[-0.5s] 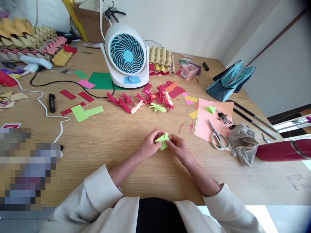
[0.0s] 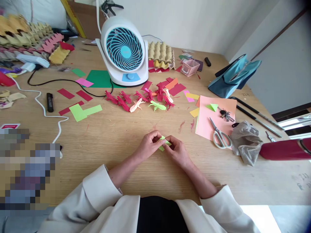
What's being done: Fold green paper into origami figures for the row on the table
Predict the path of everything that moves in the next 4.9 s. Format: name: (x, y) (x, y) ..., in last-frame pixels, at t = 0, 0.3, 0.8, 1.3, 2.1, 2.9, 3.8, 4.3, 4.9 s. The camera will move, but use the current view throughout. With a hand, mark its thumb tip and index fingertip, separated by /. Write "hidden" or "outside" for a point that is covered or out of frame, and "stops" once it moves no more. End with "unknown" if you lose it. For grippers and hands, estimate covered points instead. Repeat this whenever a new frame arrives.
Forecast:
folded light green paper: (164, 143) (163, 146) (163, 147) (164, 146) (163, 144) (164, 144) (164, 149) stops
left hand: (166, 140)/(162, 142) (165, 139)/(160, 142) (164, 137)/(160, 142) (165, 140)/(159, 143) (162, 134)/(159, 142) (163, 139)/(163, 141) (166, 143)/(166, 144) (165, 142)/(162, 140) (166, 145)/(161, 146)

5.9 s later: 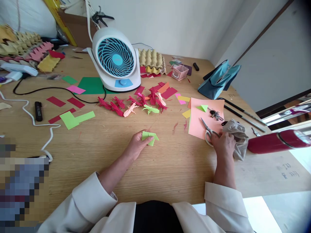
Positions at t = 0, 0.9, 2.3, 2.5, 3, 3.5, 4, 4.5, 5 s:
folded light green paper: (151, 138) (143, 133) (140, 133) (140, 132) (140, 132) (140, 133) (140, 133) (142, 132) (144, 132)
white-handled scissors: (208, 131) (176, 135) (160, 152) (160, 151) (161, 152) (161, 151) (161, 151) (175, 134) (209, 132)
left hand: (155, 137)/(152, 134) (148, 133)/(146, 131) (146, 132)/(143, 130) (145, 132)/(143, 130) (145, 132)/(144, 130) (146, 132)/(145, 130) (146, 133)/(145, 131) (148, 131)/(146, 130) (148, 131)/(148, 130)
right hand: (214, 135)/(219, 134) (173, 141)/(172, 139) (159, 156)/(164, 162) (158, 156)/(165, 162) (158, 157)/(166, 162) (158, 156)/(165, 162) (158, 156)/(166, 162) (177, 143)/(179, 143) (209, 137)/(213, 137)

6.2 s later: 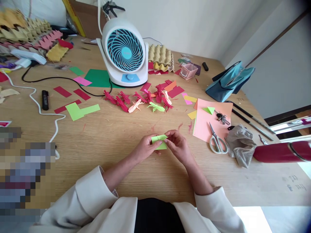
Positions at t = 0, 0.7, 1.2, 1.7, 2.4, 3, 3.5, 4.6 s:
left hand: (165, 141)/(164, 142) (160, 140)/(161, 141) (162, 139)/(160, 140) (161, 137)/(158, 137) (158, 138)/(159, 137) (158, 139)/(160, 138) (160, 141)/(163, 140) (160, 142)/(164, 141)
right hand: (164, 140)/(166, 137) (162, 141)/(163, 143) (159, 143)/(162, 143) (158, 145)/(161, 145) (156, 145)/(159, 147) (161, 141)/(163, 142) (162, 141)/(163, 142) (163, 141)/(163, 142)

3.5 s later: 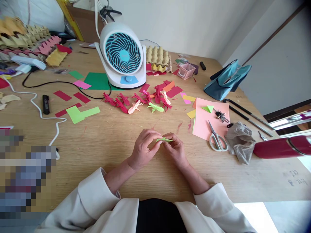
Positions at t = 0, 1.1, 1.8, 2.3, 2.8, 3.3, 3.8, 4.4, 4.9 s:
left hand: (160, 141)/(163, 139) (160, 141)/(164, 140) (160, 140)/(161, 140) (156, 135)/(158, 136) (156, 136)/(157, 137) (158, 136)/(159, 138) (158, 138)/(159, 139) (158, 137)/(157, 140) (158, 138)/(156, 141)

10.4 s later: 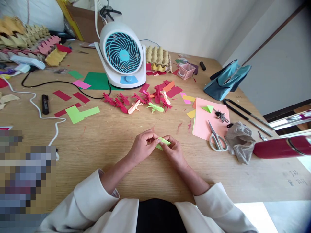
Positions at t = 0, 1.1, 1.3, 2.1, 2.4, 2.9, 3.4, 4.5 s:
left hand: (160, 139)/(160, 143) (159, 137)/(156, 143) (160, 137)/(159, 141) (159, 136)/(154, 144) (161, 138)/(158, 142) (161, 138)/(155, 144) (159, 137)/(154, 143) (160, 138)/(156, 140)

